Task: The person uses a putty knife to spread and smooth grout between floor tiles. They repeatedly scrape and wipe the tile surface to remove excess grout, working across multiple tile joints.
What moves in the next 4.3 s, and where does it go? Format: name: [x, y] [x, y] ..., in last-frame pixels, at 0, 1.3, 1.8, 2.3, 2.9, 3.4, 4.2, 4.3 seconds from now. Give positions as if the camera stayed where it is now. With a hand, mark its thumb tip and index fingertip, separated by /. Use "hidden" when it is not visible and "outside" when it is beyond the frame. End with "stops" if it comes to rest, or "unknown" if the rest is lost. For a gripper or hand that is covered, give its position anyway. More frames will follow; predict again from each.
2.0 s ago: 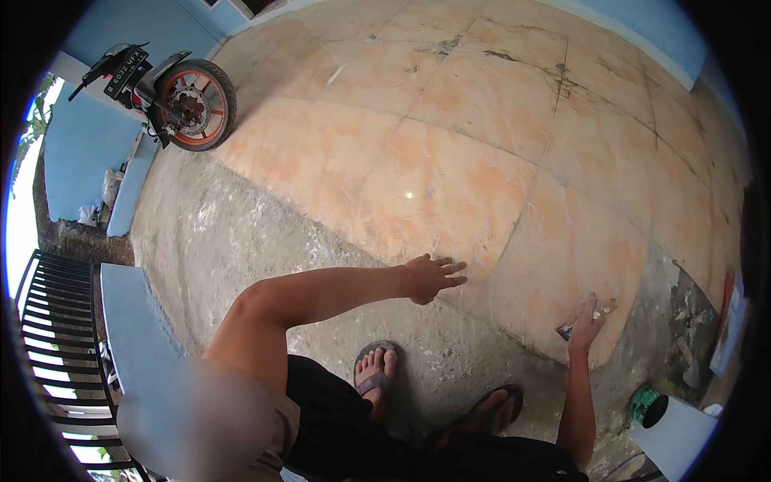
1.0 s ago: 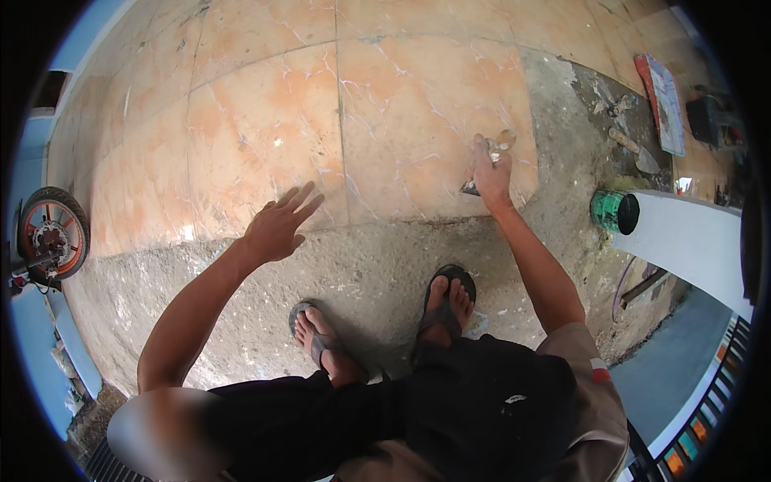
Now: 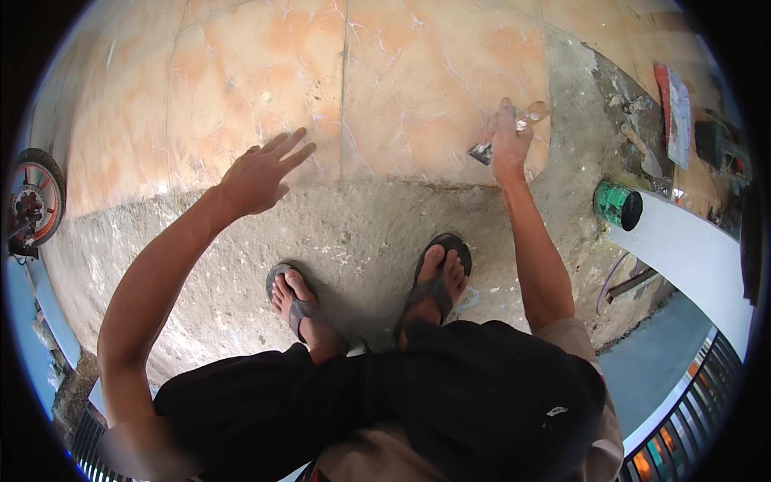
putty knife with wooden handle: [511, 131] [488, 149] [485, 153] [474, 146] [461, 143] [502, 119] [477, 153] [476, 158]
right hand: [493, 104]/[489, 127] [485, 112]/[483, 135] [482, 122]/[483, 147] [474, 109]/[474, 133] [456, 109]/[456, 133] [478, 94]/[479, 120] [483, 114]/[482, 140] [477, 118]/[477, 144]

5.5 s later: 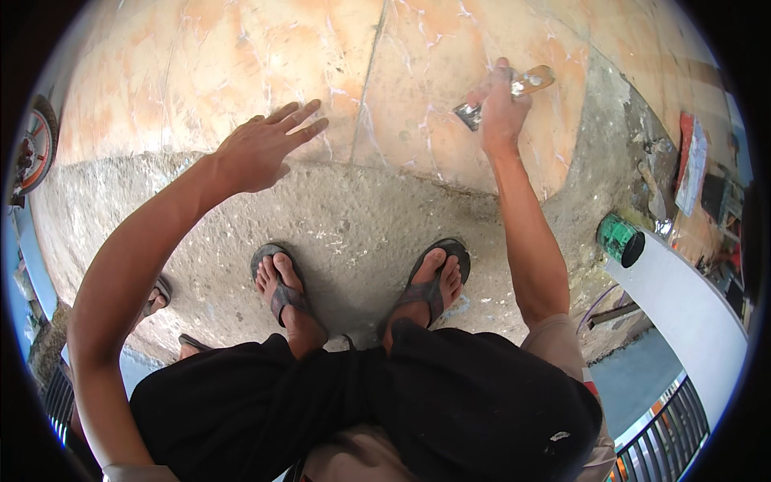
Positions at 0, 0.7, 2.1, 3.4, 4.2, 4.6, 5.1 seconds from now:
putty knife with wooden handle: [505, 95] [450, 107] [376, 20] [329, 125] [326, 127] [333, 87] [317, 91]
left hand: [278, 163]/[323, 121] [281, 162]/[325, 121] [254, 144]/[249, 87] [255, 137]/[250, 81] [256, 138]/[253, 82] [257, 135]/[254, 78] [266, 131]/[258, 85]
right hand: [491, 64]/[484, 90] [451, 67]/[445, 94] [353, 1]/[353, 34] [304, 98]/[321, 123] [296, 98]/[311, 125] [300, 77]/[319, 105] [290, 81]/[308, 104]

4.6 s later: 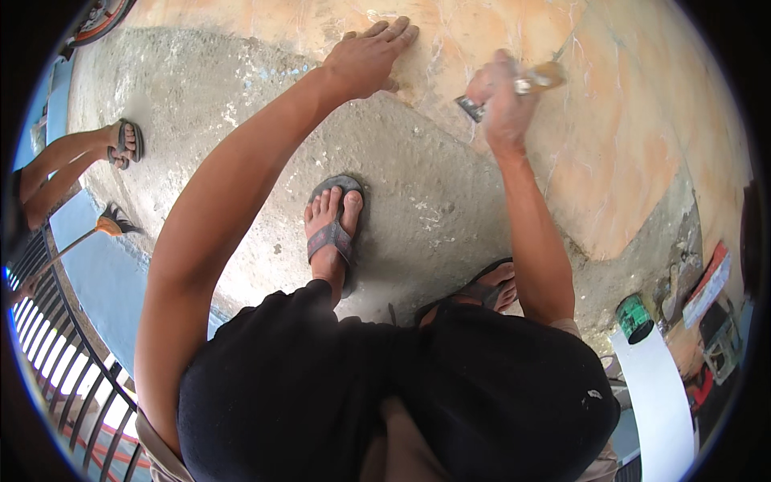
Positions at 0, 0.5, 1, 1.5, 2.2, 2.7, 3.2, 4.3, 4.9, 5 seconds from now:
putty knife with wooden handle: [511, 90] [504, 88] [563, 61] [515, 149] [525, 130] [502, 167] [522, 172] [490, 141] [499, 157] [509, 164]
left hand: [387, 84]/[412, 30] [400, 85]/[415, 40] [456, 97]/[464, 79] [451, 129]/[472, 111] [464, 99]/[464, 103] [473, 119]/[473, 125] [415, 159]/[430, 131] [398, 141]/[401, 105] stops
right hand: [487, 63]/[488, 97] [480, 62]/[488, 93] [560, 19]/[556, 68] [542, 124]/[519, 147] [576, 135]/[553, 119] [479, 167]/[479, 132] [502, 166]/[498, 141] [480, 144]/[461, 114] [485, 157]/[466, 130] [488, 161]/[474, 135]

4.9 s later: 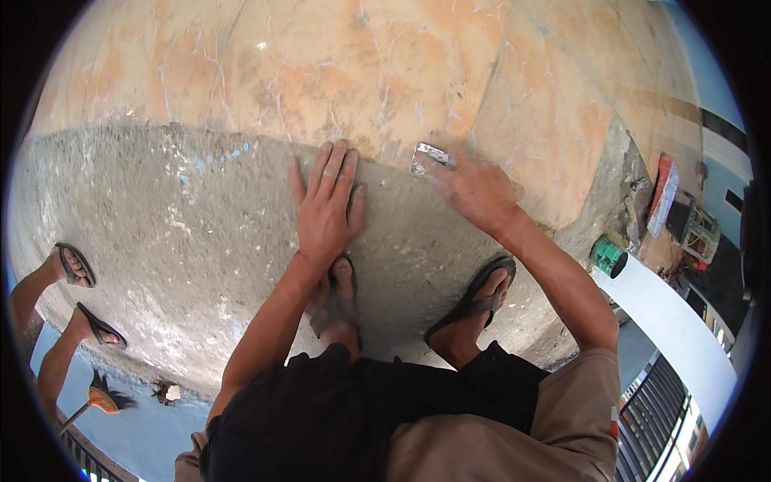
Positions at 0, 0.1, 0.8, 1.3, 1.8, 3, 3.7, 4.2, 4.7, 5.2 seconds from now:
putty knife with wooden handle: [463, 176] [472, 179] [484, 188] [474, 183] [471, 183] [446, 167] [479, 177] [465, 157] [468, 185] [456, 195]
right hand: [449, 179]/[423, 159] [452, 182]/[432, 161] [469, 189]/[448, 166] [463, 185]/[435, 160] [450, 183]/[428, 159] [435, 170]/[414, 144] [459, 176]/[446, 148] [443, 164]/[439, 134] [447, 173]/[445, 145] [436, 183]/[441, 160]

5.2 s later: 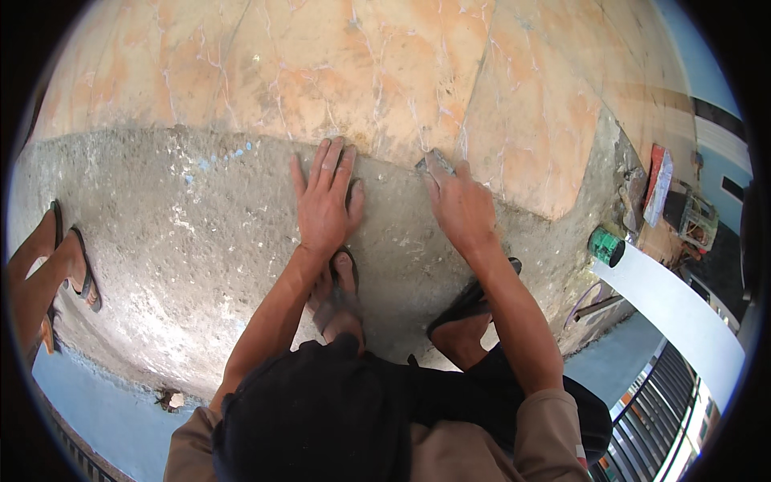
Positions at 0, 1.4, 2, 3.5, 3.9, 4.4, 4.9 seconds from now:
putty knife with wooden handle: [451, 187] [477, 134] [467, 106] [459, 174] [481, 179] [458, 168] [454, 170]
left hand: [353, 184]/[350, 148] [352, 189]/[347, 150] [352, 187]/[349, 149] [355, 187]/[352, 149] [355, 186]/[349, 148] [350, 184]/[341, 144] [253, 134]/[233, 107]
right hand: [430, 176]/[434, 155] [457, 116]/[464, 110] [443, 103]/[445, 88] [445, 167]/[434, 143] [451, 173]/[446, 149] [437, 170]/[423, 145] [431, 171]/[418, 148]

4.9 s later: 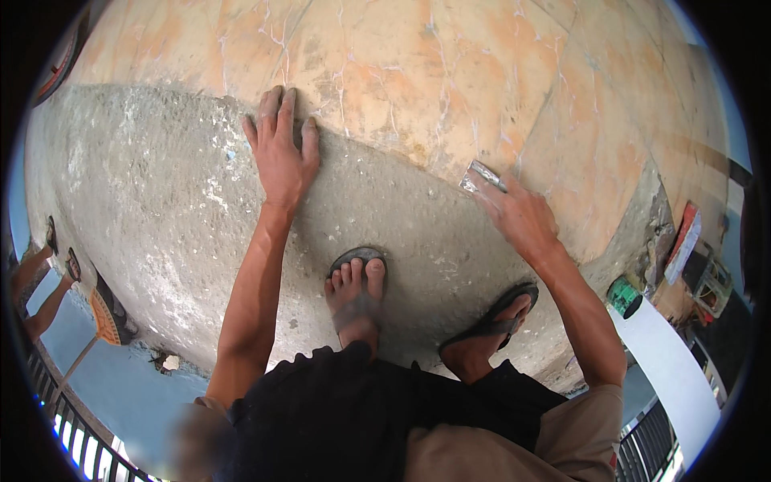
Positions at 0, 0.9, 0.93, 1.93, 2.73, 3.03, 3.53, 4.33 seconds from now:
putty knife with wooden handle: [502, 199] [500, 197] [491, 193] [440, 165] [458, 164] [475, 180] [444, 162] [469, 175]
right hand: [481, 195]/[472, 168] [475, 196]/[462, 169] [470, 193]/[457, 167] [430, 172]/[412, 145] [446, 171]/[425, 143] [444, 177]/[431, 151] [433, 172]/[415, 144] [447, 173]/[433, 146]

